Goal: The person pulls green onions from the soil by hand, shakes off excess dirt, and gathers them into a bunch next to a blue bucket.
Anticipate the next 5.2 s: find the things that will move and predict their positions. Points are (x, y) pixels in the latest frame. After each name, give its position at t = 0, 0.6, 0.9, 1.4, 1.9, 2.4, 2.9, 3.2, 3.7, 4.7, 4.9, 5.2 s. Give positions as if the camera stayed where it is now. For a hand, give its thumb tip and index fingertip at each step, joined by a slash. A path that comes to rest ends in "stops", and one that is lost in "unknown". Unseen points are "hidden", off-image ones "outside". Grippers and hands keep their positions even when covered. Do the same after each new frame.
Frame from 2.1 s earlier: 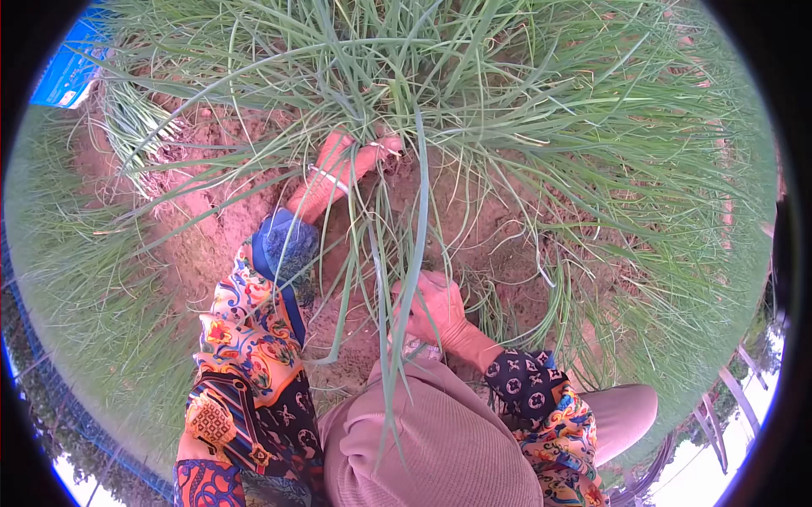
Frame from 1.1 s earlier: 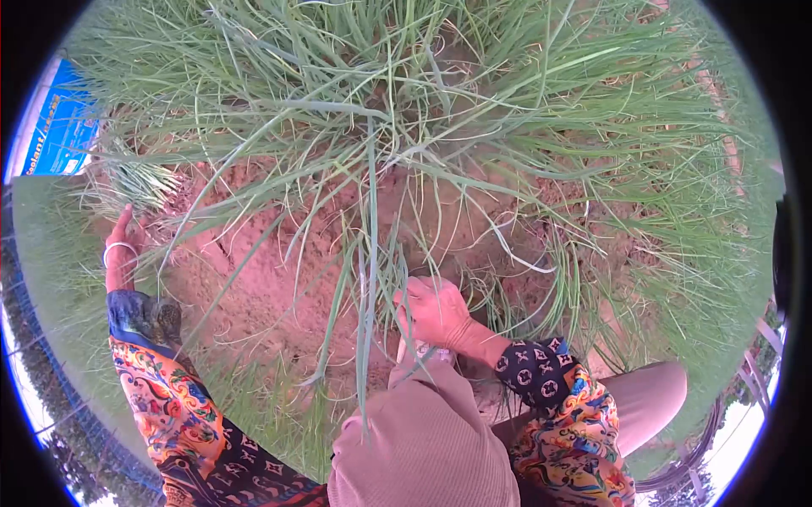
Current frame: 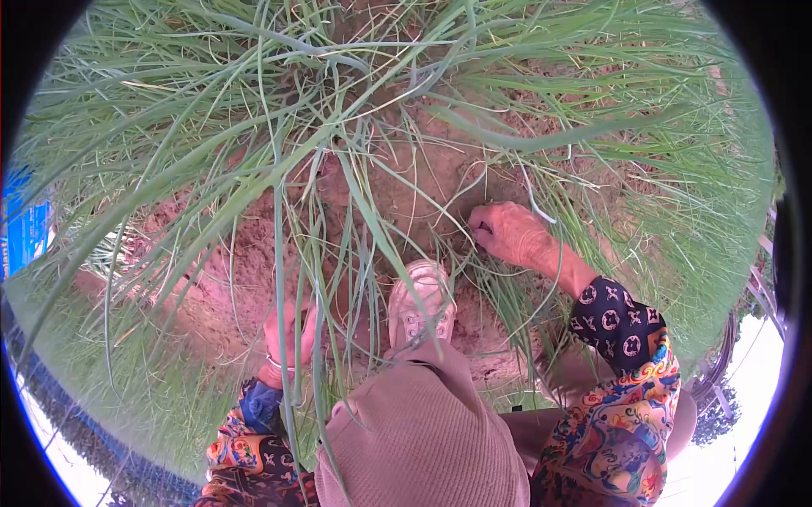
left hand: (313, 312)/(306, 296) (365, 296)/(366, 288) (335, 266)/(336, 260) (297, 266)/(298, 258) (289, 225)/(292, 212) (283, 206)/(293, 193) (268, 197)/(283, 187) (273, 225)/(281, 215) (316, 259)/(319, 250) (328, 122)/(347, 91) (325, 125)/(346, 96) (332, 129)/(369, 98)
right hand: (480, 233)/(479, 226) (449, 229)/(453, 215) (404, 207)/(409, 202) (400, 274)/(402, 265) (482, 262)/(484, 259) (522, 281)/(524, 278) (378, 181)/(380, 174) (406, 180)/(414, 171) (382, 155)/(384, 145) (419, 123)/(416, 114) (434, 104)/(432, 98) (421, 114)/(420, 95)

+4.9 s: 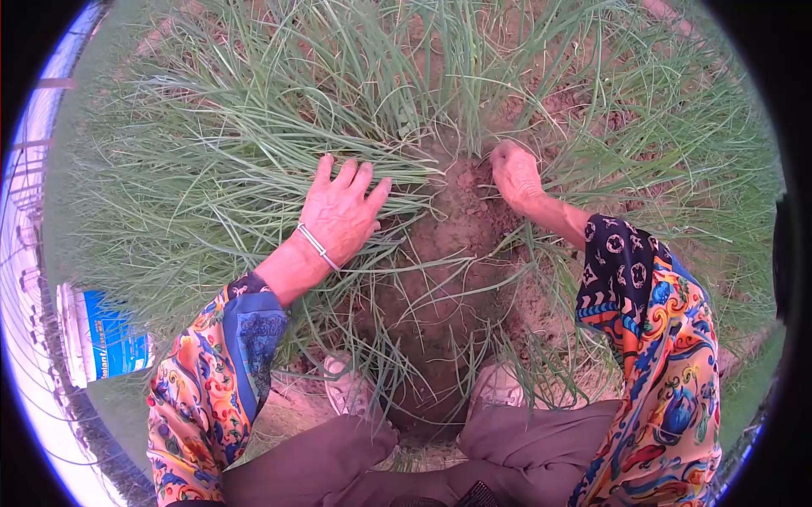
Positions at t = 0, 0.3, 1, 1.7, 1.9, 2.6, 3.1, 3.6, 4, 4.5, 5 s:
large bunch of green onions: (472, 108) (472, 108) (472, 108) (472, 108) (472, 108) (472, 108) (471, 127) (475, 122) (450, 97) (474, 97) (450, 92)
left hand: (372, 223)/(388, 177) (381, 224)/(415, 167) (377, 215)/(399, 160) (372, 215)/(393, 163) (369, 216)/(390, 166) (368, 216)/(387, 165) (369, 214)/(386, 166) (368, 215)/(385, 167) (366, 215)/(382, 167) (365, 211)/(390, 155) (364, 221)/(366, 174)
right hand: (496, 165)/(490, 160) (486, 183)/(476, 160) (489, 168)/(483, 154) (481, 167)/(484, 162) (484, 155)/(488, 162) (494, 134)/(499, 140) (458, 170)/(467, 169) (456, 155)/(456, 156) (432, 123)/(447, 126) (451, 131)/(462, 120) (436, 127)/(447, 125)

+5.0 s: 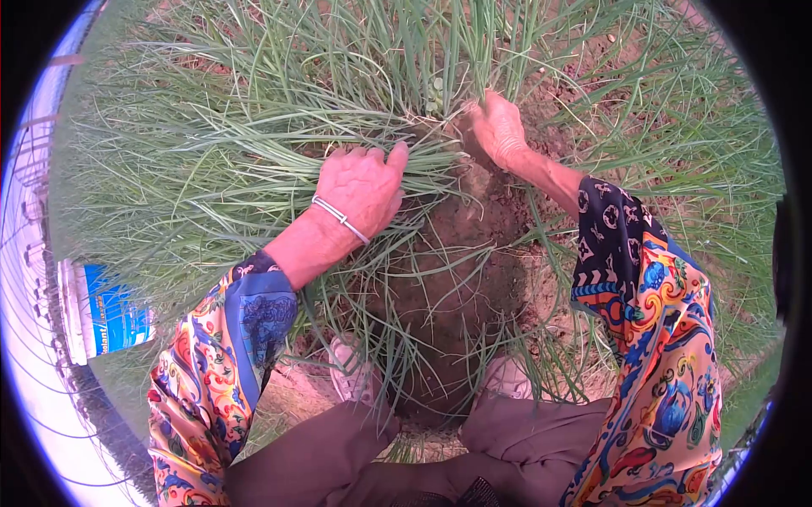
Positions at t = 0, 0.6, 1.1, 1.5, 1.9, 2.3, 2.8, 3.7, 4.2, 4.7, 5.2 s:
large bunch of green onions: (482, 70) (442, 74) (485, 61) (493, 115) (501, 112) (475, 119) (492, 109) (453, 113) (468, 106) (460, 121) (441, 131)
left hand: (395, 192)/(399, 145) (394, 194)/(397, 153) (393, 191)/(403, 143) (392, 182)/(421, 124) (389, 172)/(439, 134) (393, 174)/(417, 148) (392, 180)/(403, 162) (386, 184)/(391, 171) (388, 182)/(390, 170) (388, 179)/(390, 167) (391, 178)/(405, 156)
right hand: (468, 104)/(479, 102) (431, 112)/(445, 103) (464, 91)/(471, 91) (483, 163)/(487, 159) (481, 154)/(488, 153) (467, 154)/(473, 155) (475, 143)/(478, 144) (448, 147)/(451, 142) (464, 141)/(466, 133) (453, 155)/(456, 148) (460, 179)/(464, 167)

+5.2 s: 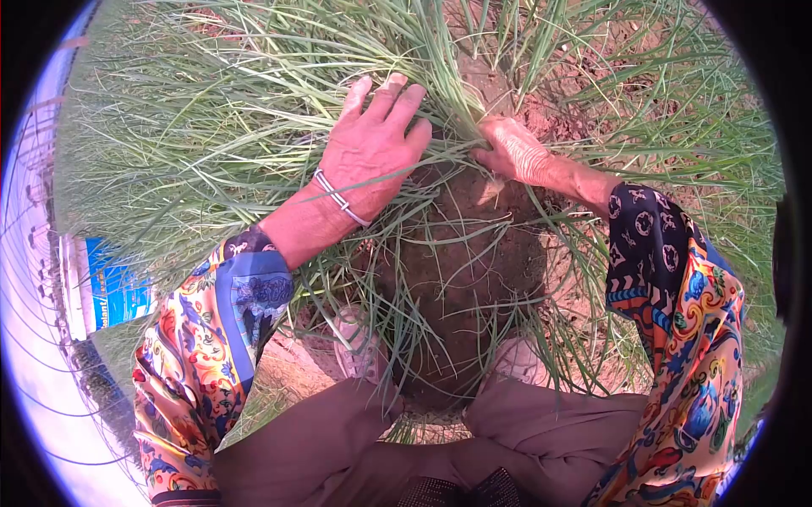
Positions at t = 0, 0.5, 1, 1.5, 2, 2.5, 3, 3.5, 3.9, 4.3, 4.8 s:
large bunch of green onions: (459, 99) (475, 121) (509, 104) (483, 109) (451, 119) (550, 77) (187, 77) (187, 293) (194, 282) (195, 280) (191, 290)
left hand: (404, 146)/(421, 122) (402, 139)/(428, 111) (396, 140)/(425, 109) (396, 140)/(422, 108) (398, 137)/(425, 105) (462, 141)/(457, 88) (213, 31)/(267, 35) (208, 276)/(232, 279) (224, 266)/(245, 269) (229, 267)/(251, 273) (225, 281)/(244, 281)
right hand: (478, 150)/(482, 138) (493, 181)/(490, 163) (490, 147)/(488, 143) (481, 160)/(478, 145) (464, 174)/(461, 158) (514, 94)/(519, 115) (477, 90)/(474, 95) (467, 155)/(463, 149) (468, 139)/(471, 141) (467, 138)/(473, 132) (451, 139)/(457, 139)

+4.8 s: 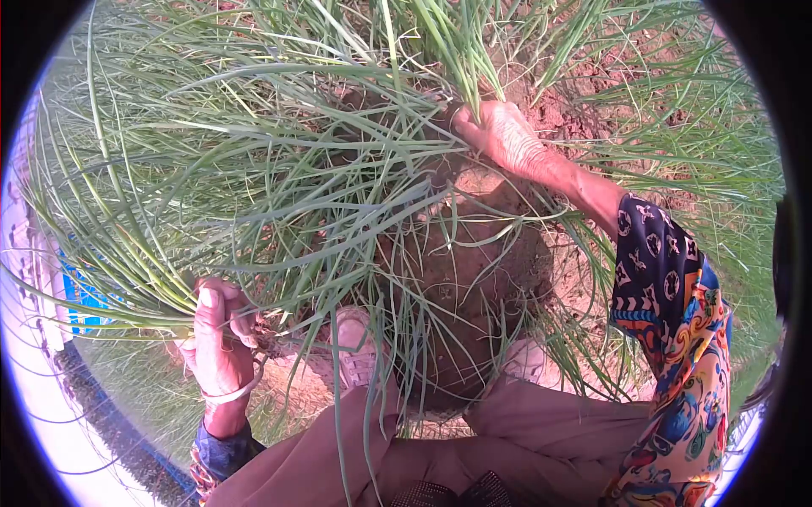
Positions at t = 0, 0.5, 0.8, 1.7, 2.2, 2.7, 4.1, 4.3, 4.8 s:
large bunch of green onions: (165, 304) (165, 304) (174, 296) (166, 294) (155, 293) (168, 228) (112, 295) (102, 307) (116, 295)
handful of green onions: (467, 79) (438, 92) (470, 75) (484, 56) (457, 47) (159, 252) hidden hidden hidden
left hand: (206, 291)/(229, 290) (211, 287)/(232, 288) (215, 283)/(235, 282) (204, 284)/(228, 290) (195, 276)/(225, 287) (193, 304)/(223, 208) (99, 288)/(121, 293) (97, 295)/(117, 291) (108, 275)/(124, 266)
right hand: (464, 124)/(469, 124) (460, 135)/(455, 127) (463, 108)/(468, 110) (462, 90)/(467, 80) (447, 78)/(453, 77) (282, 248)/(280, 184) (444, 173)/(434, 163) (438, 172)/(430, 159) (436, 178)/(439, 164)

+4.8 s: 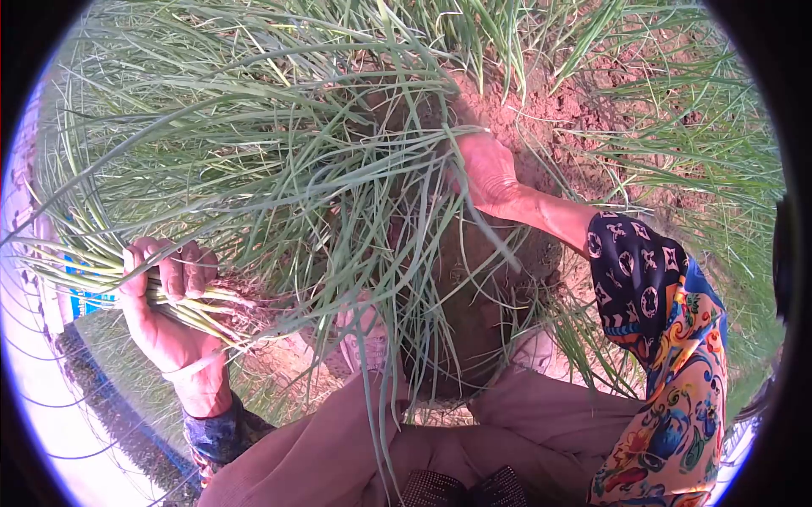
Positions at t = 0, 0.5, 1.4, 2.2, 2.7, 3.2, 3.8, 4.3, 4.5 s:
handful of green onions: (434, 150) (431, 141) (443, 140) (431, 118) (456, 100) (456, 82) (463, 85) (411, 90) (425, 99)
left hand: (118, 256)/(136, 246) (126, 255)/(146, 250) (127, 254)/(151, 250) (129, 247)/(150, 255) (134, 241)/(155, 248) (133, 249)/(156, 259) stops
right hand: (452, 165)/(455, 151) (463, 167)/(457, 156) (464, 163)/(452, 153) (448, 164)/(438, 143) (456, 141)/(453, 122) (453, 122)/(451, 110) (446, 125)/(447, 117) (403, 123)/(412, 124) (425, 140)/(433, 138)

